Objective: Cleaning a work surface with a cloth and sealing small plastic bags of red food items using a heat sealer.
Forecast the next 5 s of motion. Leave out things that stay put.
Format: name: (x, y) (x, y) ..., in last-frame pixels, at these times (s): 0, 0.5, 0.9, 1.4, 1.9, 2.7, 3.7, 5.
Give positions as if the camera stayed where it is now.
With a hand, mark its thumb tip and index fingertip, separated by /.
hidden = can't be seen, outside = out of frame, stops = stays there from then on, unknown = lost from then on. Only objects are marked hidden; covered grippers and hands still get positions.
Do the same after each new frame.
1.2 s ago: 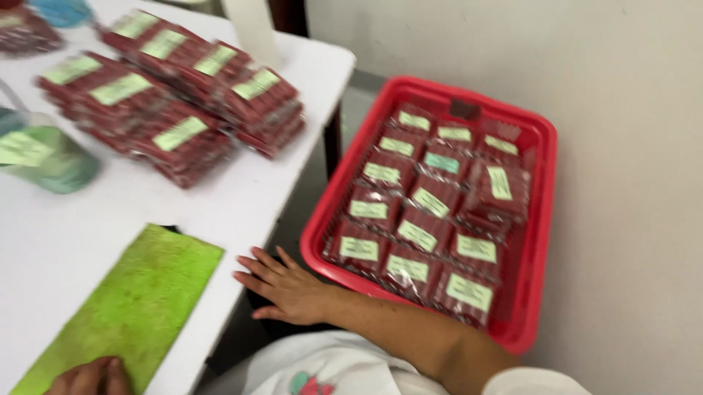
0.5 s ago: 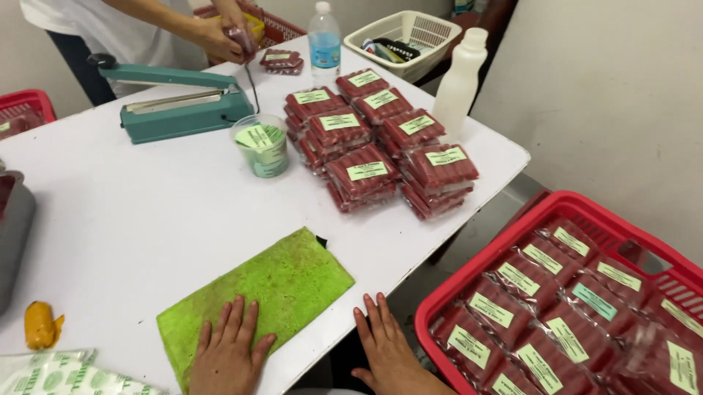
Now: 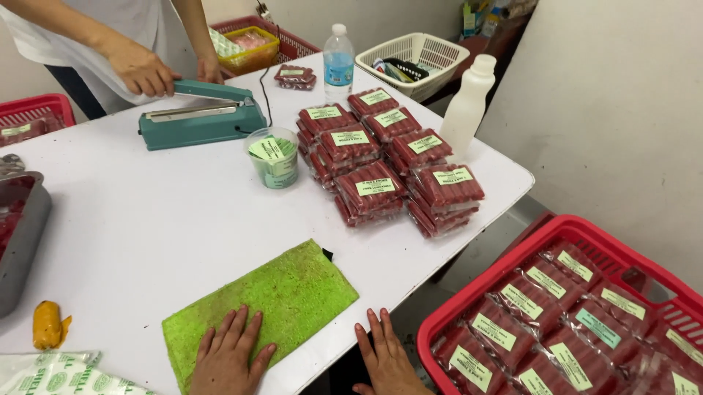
right hand: (345, 386)/(357, 328) (377, 347)/(364, 324) (348, 382)/(361, 321) (355, 394)/(354, 330) outside/(353, 334) (351, 387)/(357, 324) stops

